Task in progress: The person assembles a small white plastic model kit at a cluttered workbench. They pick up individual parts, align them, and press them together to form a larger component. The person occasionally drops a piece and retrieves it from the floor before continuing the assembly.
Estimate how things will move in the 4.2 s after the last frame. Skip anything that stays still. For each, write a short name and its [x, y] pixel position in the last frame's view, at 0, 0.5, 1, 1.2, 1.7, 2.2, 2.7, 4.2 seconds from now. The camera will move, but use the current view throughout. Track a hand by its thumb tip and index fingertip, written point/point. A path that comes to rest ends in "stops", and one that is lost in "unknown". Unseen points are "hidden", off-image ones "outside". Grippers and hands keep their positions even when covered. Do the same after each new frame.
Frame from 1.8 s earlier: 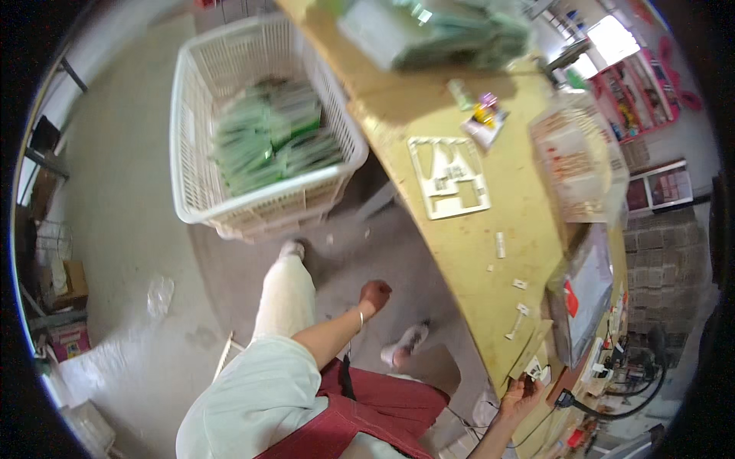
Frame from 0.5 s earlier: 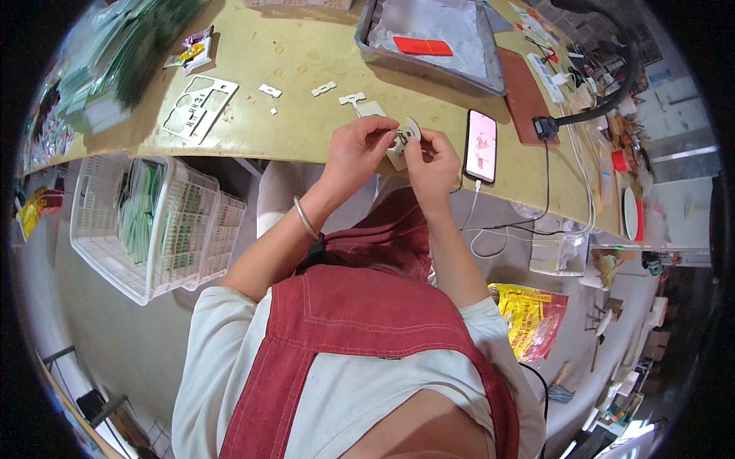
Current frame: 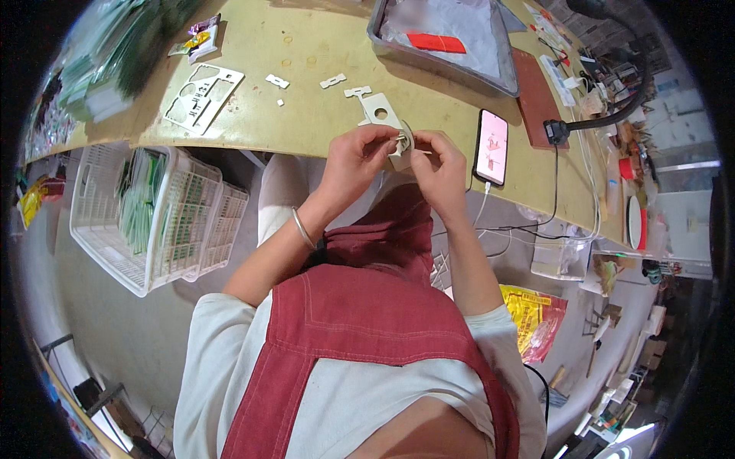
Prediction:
small white model assembly with round disc: [403, 141] [402, 143] [393, 145] stops

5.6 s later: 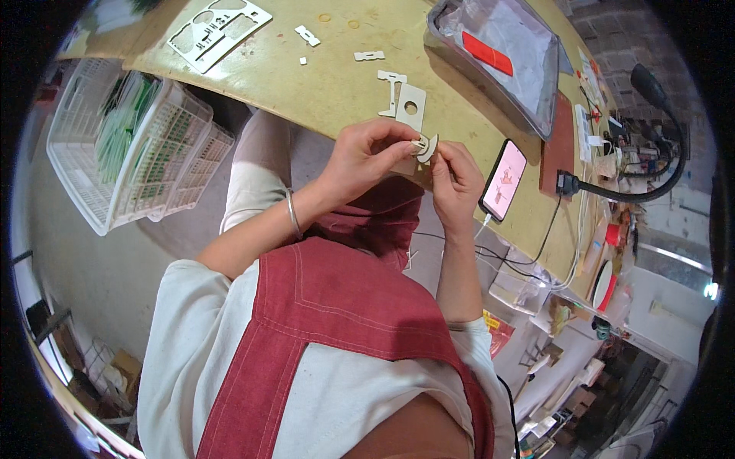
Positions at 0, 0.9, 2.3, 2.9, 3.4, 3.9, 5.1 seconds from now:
small white model assembly with round disc: [425, 148] [400, 123] [428, 135] [424, 138] [412, 134] [398, 121] [400, 126]
left hand: [411, 147]/[413, 139] [385, 115]/[393, 106] [412, 137]/[416, 129] [410, 136]/[414, 129] [400, 134]/[404, 126] [379, 112]/[384, 104] [382, 124]/[386, 114]
right hand: [434, 154]/[432, 149] [408, 133]/[412, 126] [436, 143]/[433, 133] [430, 144]/[429, 135] [424, 141]/[423, 132] [402, 134]/[408, 126] [415, 131]/[415, 124]

